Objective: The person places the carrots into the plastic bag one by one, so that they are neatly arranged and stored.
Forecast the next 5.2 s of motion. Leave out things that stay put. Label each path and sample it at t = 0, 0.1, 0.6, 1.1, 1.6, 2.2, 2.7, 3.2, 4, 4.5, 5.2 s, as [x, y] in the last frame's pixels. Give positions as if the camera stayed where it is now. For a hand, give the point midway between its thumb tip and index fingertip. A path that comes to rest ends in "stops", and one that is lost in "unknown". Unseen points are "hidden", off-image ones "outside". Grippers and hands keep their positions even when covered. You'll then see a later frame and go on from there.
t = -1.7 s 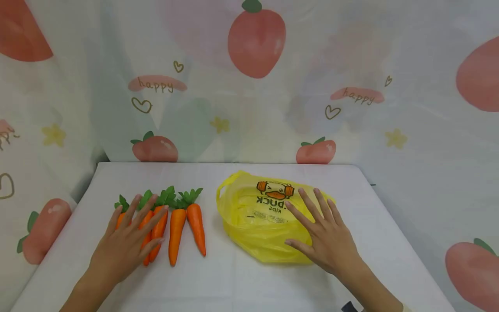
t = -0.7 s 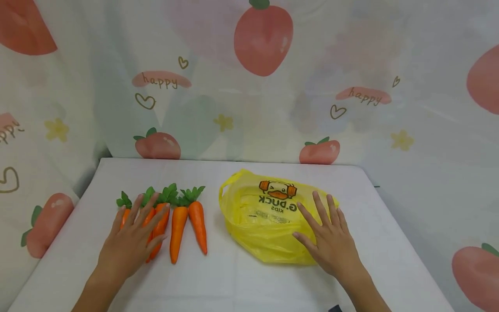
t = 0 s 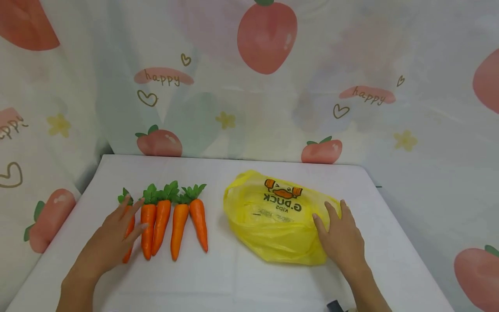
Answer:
orange toy carrot: [129, 228] [129, 228] [129, 228] [129, 228] [134, 221] [138, 213] [139, 214] [141, 209] [165, 179] [203, 153] [240, 144]
left hand: [157, 212] [151, 210] [133, 209] [135, 207] [141, 215] [146, 219] [145, 219] [142, 214] [147, 189] [163, 175] [188, 170]
right hand: [329, 210] [332, 210] [334, 212] [332, 216] [327, 212] [321, 212] [316, 211] stops

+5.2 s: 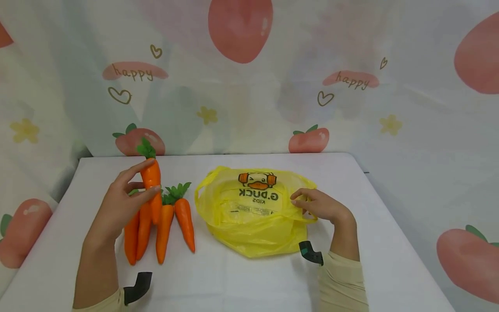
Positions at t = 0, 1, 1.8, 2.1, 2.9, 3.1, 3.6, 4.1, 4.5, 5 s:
yellow plastic bag: [254, 212] [255, 213] [257, 215] [257, 215] [257, 226] stops
orange toy carrot: [153, 185] [187, 178] [236, 181] [246, 184] [263, 202] [265, 204] [270, 202] [274, 202] stops
left hand: [165, 173] [203, 169] [251, 175] [262, 178] [280, 201] [282, 203] [286, 198] stops

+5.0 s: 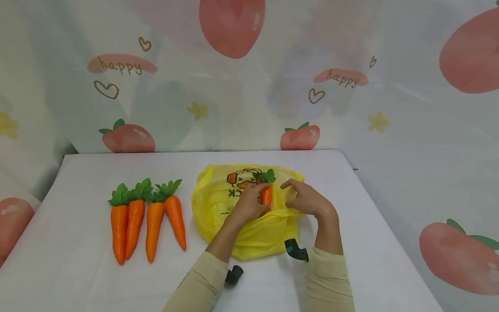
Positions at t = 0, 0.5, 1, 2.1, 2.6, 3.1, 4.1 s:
yellow plastic bag: [252, 223] [250, 222] [248, 219] [248, 214] stops
left hand: [280, 195] [276, 191] [270, 184] [237, 180] [203, 179] [174, 185] [134, 192]

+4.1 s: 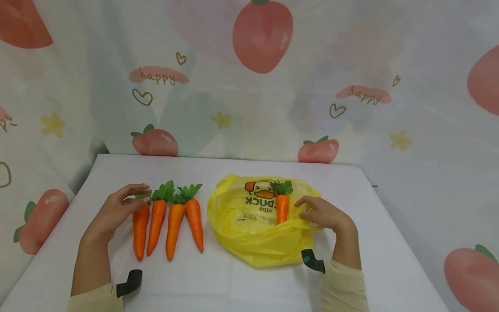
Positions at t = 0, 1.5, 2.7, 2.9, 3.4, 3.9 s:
orange toy carrot: [140, 227] [140, 227] [144, 226] [144, 224] [143, 213] [152, 205]
left hand: [158, 192] [153, 207] [157, 210] [157, 208] [154, 195] [159, 186]

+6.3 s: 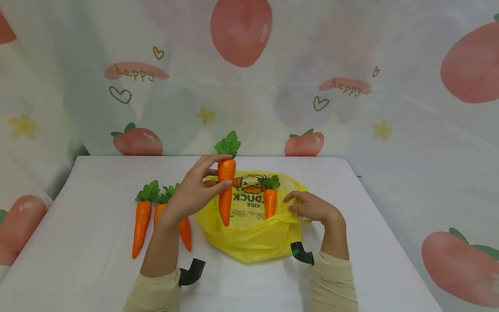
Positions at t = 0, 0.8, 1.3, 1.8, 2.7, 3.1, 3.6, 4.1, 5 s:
orange toy carrot: [225, 186] [258, 195] [258, 205] stops
orange toy carrot: [142, 224] [142, 224] [142, 224] [142, 224] [142, 224] [142, 224] [137, 225] [135, 221] [173, 184]
left hand: [241, 170] [273, 186] [273, 199] [271, 193] [177, 188] [156, 196] [155, 209] [153, 207] [188, 170]

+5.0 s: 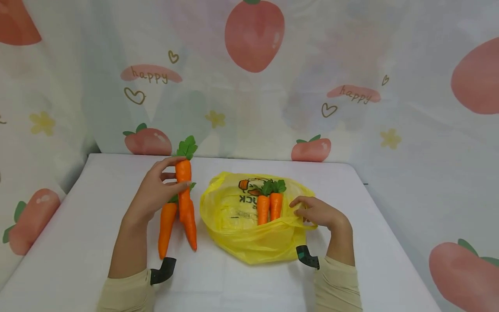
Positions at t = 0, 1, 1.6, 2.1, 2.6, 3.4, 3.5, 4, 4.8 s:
orange toy carrot: [184, 184] [255, 198] [251, 209] [247, 211] stops
orange toy carrot: [166, 225] [166, 225] [166, 225] [166, 225] [166, 225] [166, 225] [166, 225] [165, 226] [167, 196]
left hand: [198, 171] [270, 187] [265, 201] [264, 197] [256, 186] [182, 187] [178, 190] [182, 212] [180, 180]

